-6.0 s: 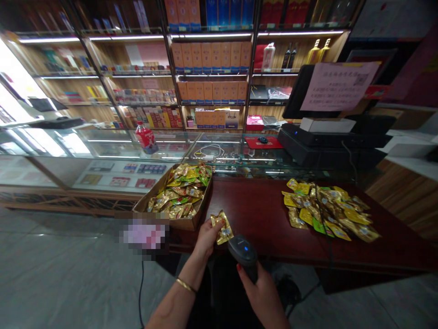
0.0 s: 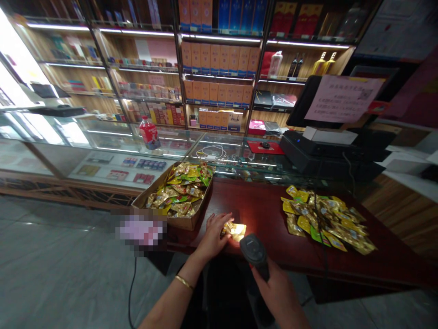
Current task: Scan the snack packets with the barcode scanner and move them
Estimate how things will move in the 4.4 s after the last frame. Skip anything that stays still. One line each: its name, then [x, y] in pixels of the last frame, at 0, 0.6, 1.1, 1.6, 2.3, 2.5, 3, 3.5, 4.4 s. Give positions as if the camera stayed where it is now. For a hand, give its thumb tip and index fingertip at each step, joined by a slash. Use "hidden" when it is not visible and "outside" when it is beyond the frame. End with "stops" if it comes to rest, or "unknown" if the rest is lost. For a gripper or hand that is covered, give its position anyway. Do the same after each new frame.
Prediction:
black handheld barcode scanner: [255, 253] [254, 250] [254, 251] [260, 253] [263, 253] [263, 254] [264, 257] [255, 252] [268, 258]
right hand: [258, 266]/[254, 258] [256, 261]/[252, 253] [255, 261]/[252, 257] [259, 265]/[258, 258] [262, 267]/[264, 260] [262, 268]/[263, 260] [263, 271]/[263, 263] [258, 264]/[255, 256] [263, 274]/[265, 268]

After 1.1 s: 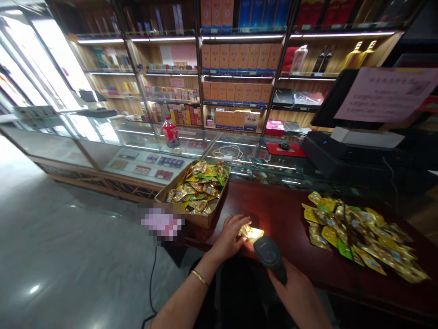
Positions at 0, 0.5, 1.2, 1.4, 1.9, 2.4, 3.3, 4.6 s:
black handheld barcode scanner: [270, 256] [276, 259] [279, 260] [279, 260] [280, 263] [271, 257] [285, 266] [269, 267]
left hand: [242, 238]/[250, 222] [242, 240]/[250, 222] [242, 240]/[251, 221] [242, 241]/[250, 221] [241, 239]/[248, 219] [239, 237]/[250, 224] [242, 238]/[249, 221] [243, 236]/[255, 231]
right hand: [271, 267]/[268, 262] [275, 271]/[274, 264] [279, 274]/[280, 267] [278, 275]/[279, 267] [280, 279]/[279, 270] [275, 270]/[271, 261] [280, 282]/[281, 275] [272, 284]/[266, 275]

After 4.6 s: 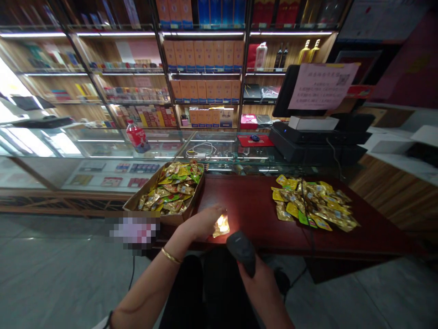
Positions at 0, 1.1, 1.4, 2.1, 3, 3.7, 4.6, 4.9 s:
gold snack packet: [221, 225] [222, 231] [222, 232] [224, 231] [212, 224] stops
black handheld barcode scanner: [242, 249] [237, 245] [236, 250] [233, 244] [250, 273] [256, 267] [253, 262] [246, 261]
left hand: [217, 228]/[227, 221] [217, 229]/[228, 223] [215, 230]/[228, 223] [222, 231]/[229, 224] [207, 223]/[216, 215] [207, 224]/[215, 215] stops
right hand: [243, 263]/[240, 257] [236, 254]/[235, 251] [237, 260]/[234, 254] [235, 255]/[233, 249] [247, 285]/[246, 283] [247, 277]/[248, 290] [244, 271]/[245, 285] [241, 270]/[241, 278]

